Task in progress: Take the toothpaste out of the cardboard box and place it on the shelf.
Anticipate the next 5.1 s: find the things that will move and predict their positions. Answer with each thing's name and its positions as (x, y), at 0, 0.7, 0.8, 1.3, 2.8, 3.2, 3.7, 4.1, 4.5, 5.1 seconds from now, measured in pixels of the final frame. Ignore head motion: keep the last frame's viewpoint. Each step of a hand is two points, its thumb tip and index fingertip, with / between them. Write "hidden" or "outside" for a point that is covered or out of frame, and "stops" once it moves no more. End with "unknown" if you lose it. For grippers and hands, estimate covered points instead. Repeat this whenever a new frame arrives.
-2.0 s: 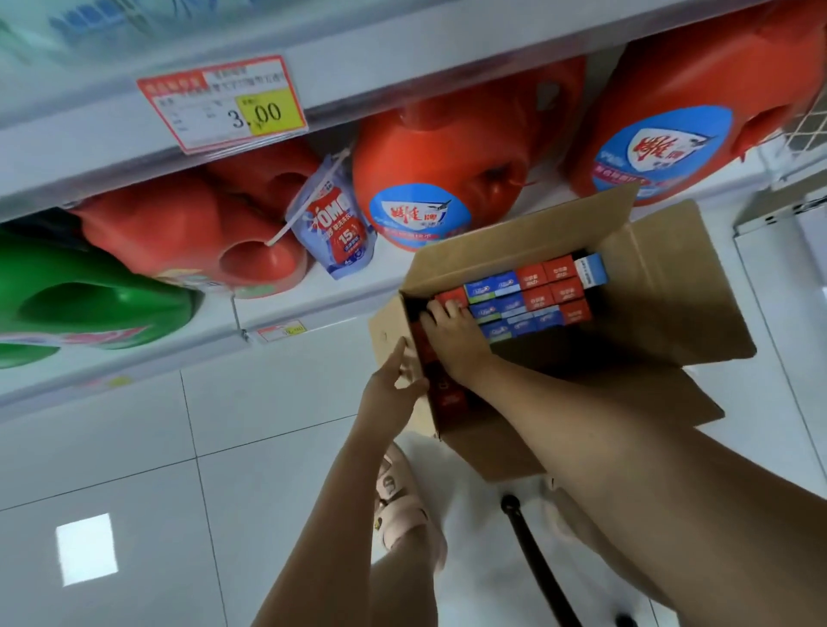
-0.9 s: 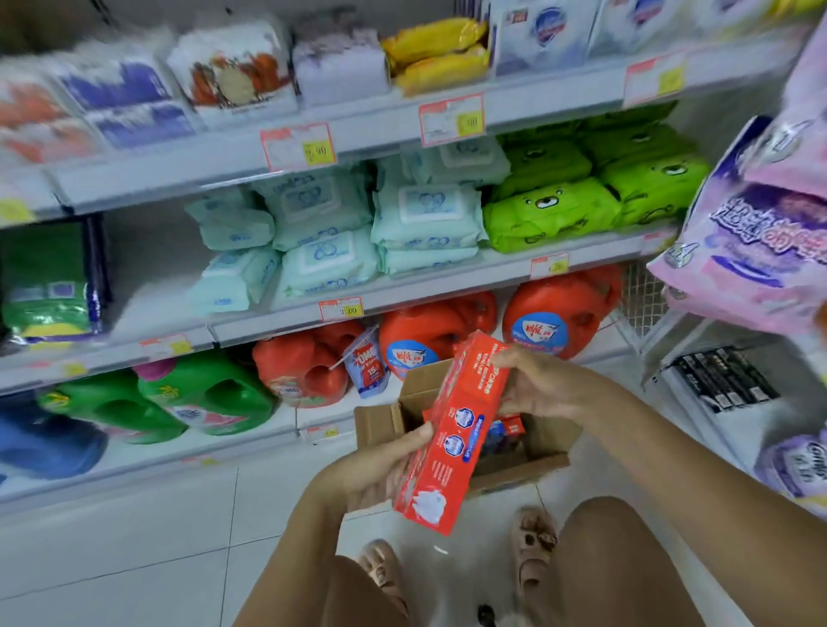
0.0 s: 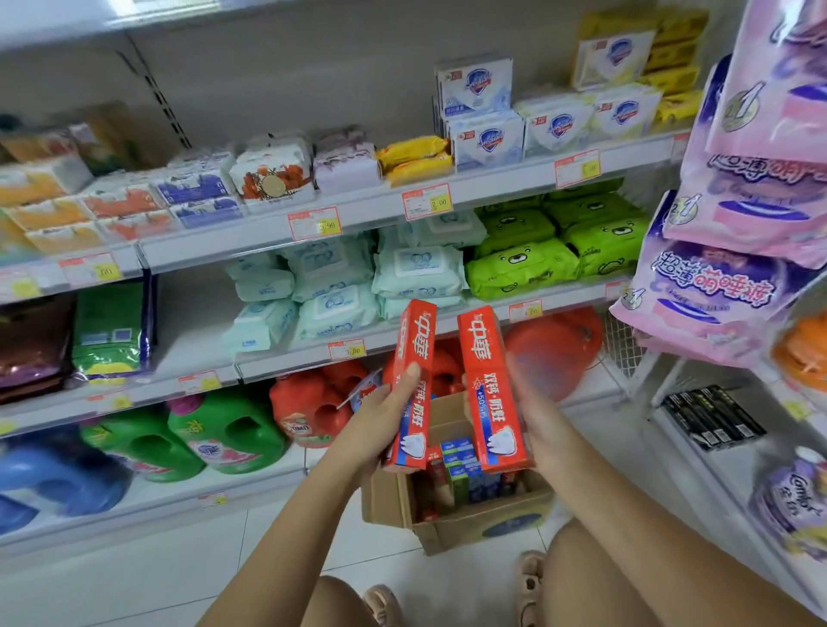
red Zhonghua toothpaste box: (412, 385) (461, 393) (461, 393) (441, 380) (500, 131) (561, 139) (586, 113) (631, 72) (666, 8) outside
red Zhonghua toothpaste box: hidden hidden (513, 393) (492, 381) (682, 130) (708, 78) (687, 41) outside outside outside
left hand: (425, 371)/(441, 396) (455, 405)/(471, 399) (455, 405)/(471, 400) (437, 378)/(449, 381) (499, 131)/(490, 176) (607, 142)/(597, 163) (617, 113)/(607, 120) (662, 67)/(653, 72) outside/(686, 5) outside

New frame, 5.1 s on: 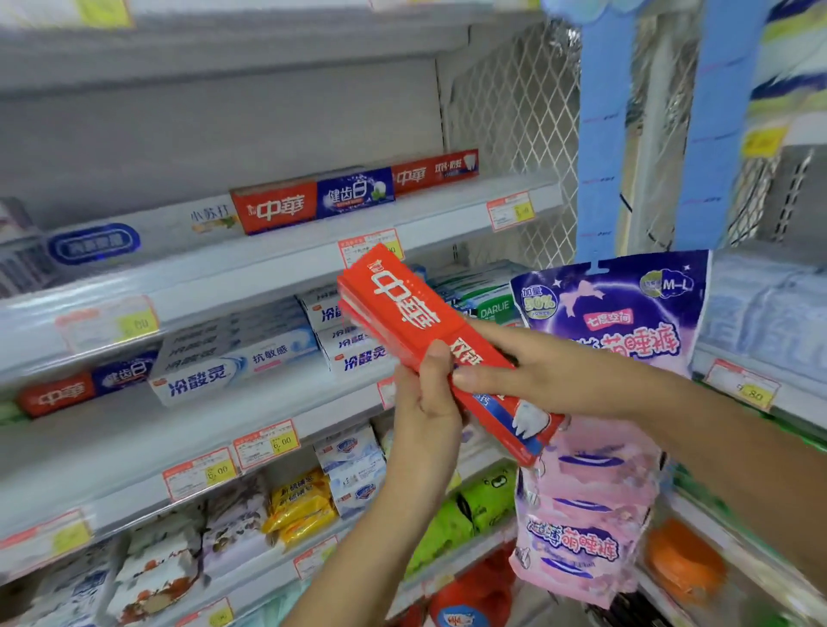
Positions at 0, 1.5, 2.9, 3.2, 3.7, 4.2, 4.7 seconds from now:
red Zhonghua toothpaste box: (437, 365) (450, 141) (448, 150) (446, 163) (445, 169) (445, 169) (436, 165)
red Zhonghua toothpaste box: (452, 352) (460, 155) (451, 170) (454, 178) (454, 184) (450, 186) (441, 178)
left hand: (444, 328)/(450, 334) (333, 207)/(328, 173) (330, 210)/(314, 187) (332, 196)/(327, 168) (333, 197)/(327, 170) (334, 195)/(327, 168) (335, 202)/(327, 170)
right hand: (453, 382)/(422, 341) (478, 155)/(441, 140) (396, 180)/(395, 164) (449, 140)/(457, 158) (449, 158)/(467, 149) (424, 134)/(457, 137) (422, 191)/(393, 163)

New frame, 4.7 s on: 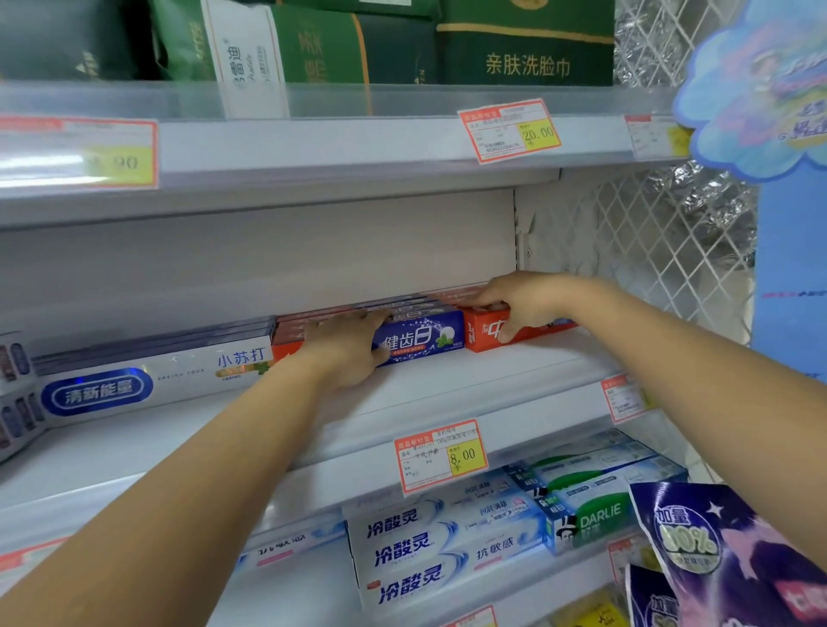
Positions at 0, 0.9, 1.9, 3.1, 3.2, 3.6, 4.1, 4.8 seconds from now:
left hand: (390, 347)/(385, 305) outside outside outside outside outside unknown
right hand: (499, 339)/(463, 300) outside outside outside outside outside outside outside

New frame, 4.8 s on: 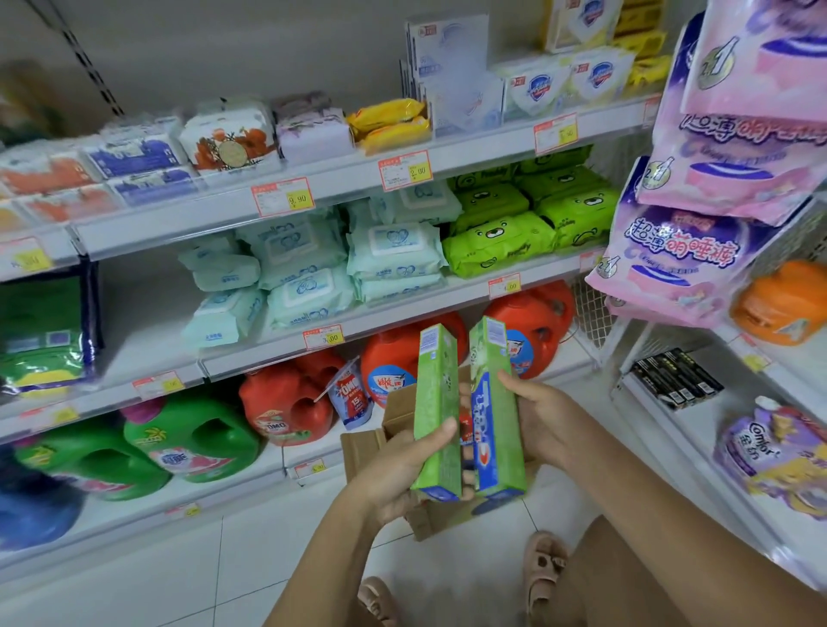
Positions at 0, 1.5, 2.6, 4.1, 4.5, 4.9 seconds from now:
green Crest toothpaste box: (438, 412) (492, 387) outside outside outside outside
green Crest toothpaste box: (496, 410) (535, 385) outside outside outside outside
left hand: (471, 433)/(482, 440) (510, 413)/(508, 384) (168, 151)/(102, 3) outside outside outside
right hand: (490, 374)/(469, 370) (512, 350)/(490, 333) outside outside outside outside

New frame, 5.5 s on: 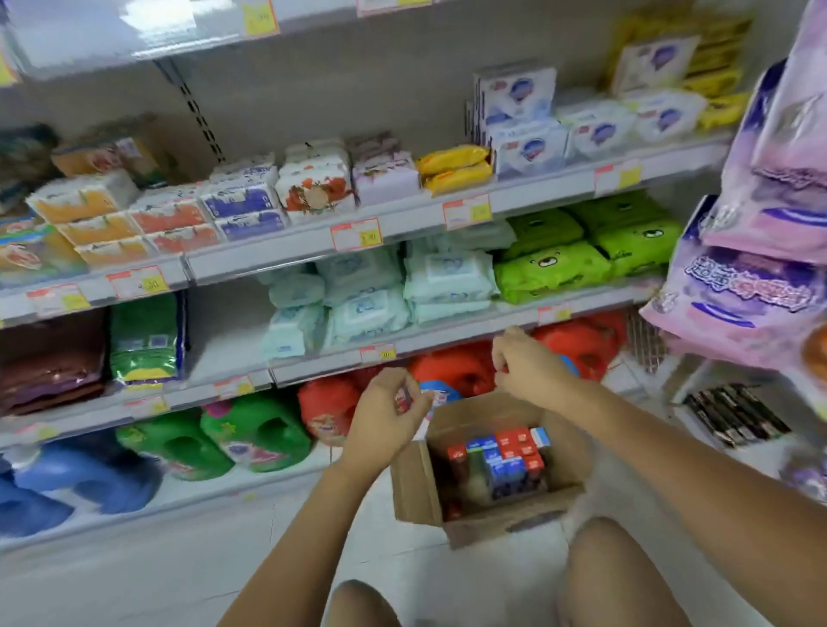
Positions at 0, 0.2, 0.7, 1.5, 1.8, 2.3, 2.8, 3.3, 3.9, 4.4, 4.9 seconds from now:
blue Crest toothpaste box: hidden hidden (495, 458) (502, 468) (491, 461) (479, 434) (488, 479) (495, 492) (493, 500) (434, 380) (233, 195)
blue Crest toothpaste box: hidden hidden (509, 455) (518, 475) (515, 465) (539, 418) (559, 451) (547, 471) (527, 482) (442, 348) (235, 183)
left hand: (427, 395)/(418, 405) (442, 436)/(438, 444) (442, 480)/(443, 473) (498, 481)/(494, 462) (491, 473)/(484, 460) (433, 395)/(448, 404) (476, 420)/(493, 445) (479, 419)/(490, 431) (544, 437)/(514, 429) (481, 377)/(456, 379) (180, 231)/(160, 238)
right hand: (500, 376)/(499, 371) (533, 416)/(534, 409) (504, 467)/(500, 441) (523, 475)/(519, 465) (515, 469)/(515, 461) (565, 384)/(560, 392) (552, 363)/(555, 390) (495, 365)/(496, 383) (477, 356)/(500, 383) (419, 222)/(437, 239) (264, 39)/(303, 98)

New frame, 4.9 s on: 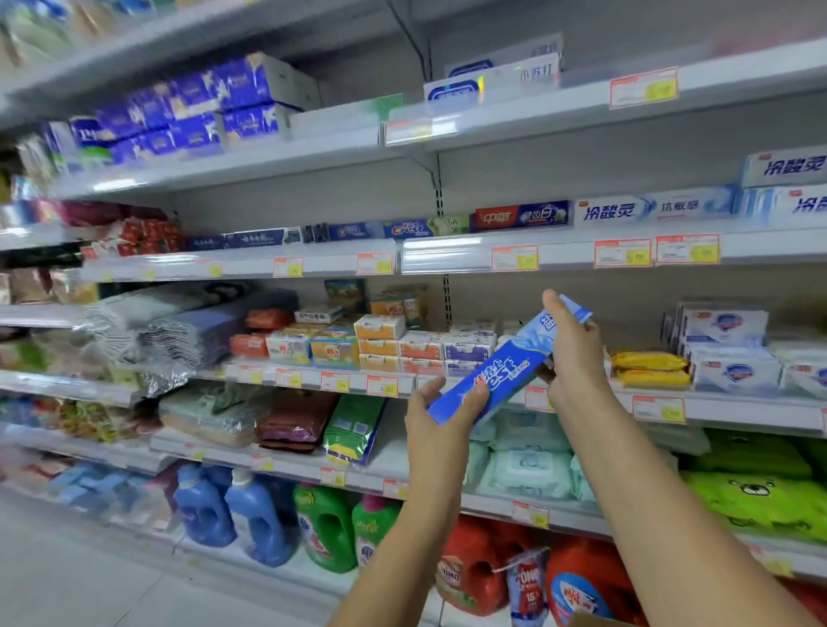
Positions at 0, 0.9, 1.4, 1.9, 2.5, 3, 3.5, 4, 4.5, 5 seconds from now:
blue Crest toothpaste box: (512, 370) (366, 224) (328, 227) (330, 231) (343, 232) (340, 226) (350, 222) (352, 224) (352, 224) hidden
blue Crest toothpaste box: (509, 361) (365, 209) (322, 240) (330, 243) (344, 244) (339, 238) (351, 232) (347, 231) (347, 231) hidden
left hand: (491, 386)/(457, 378) (315, 201)/(320, 215) (288, 244)/(290, 250) (286, 244)/(291, 248) (286, 244)/(292, 247) (286, 244)/(291, 246) (287, 245)/(292, 247) (309, 229)/(316, 223) (462, 375)/(444, 407) (581, 611)/(577, 613)
right hand: (546, 292)/(553, 317) (383, 187)/(385, 190) (334, 238)/(338, 224) (336, 232)/(341, 227) (351, 237)/(352, 223) (346, 236)/(354, 232) (371, 222)/(374, 214) (330, 217)/(337, 218) (478, 376)/(497, 383) outside

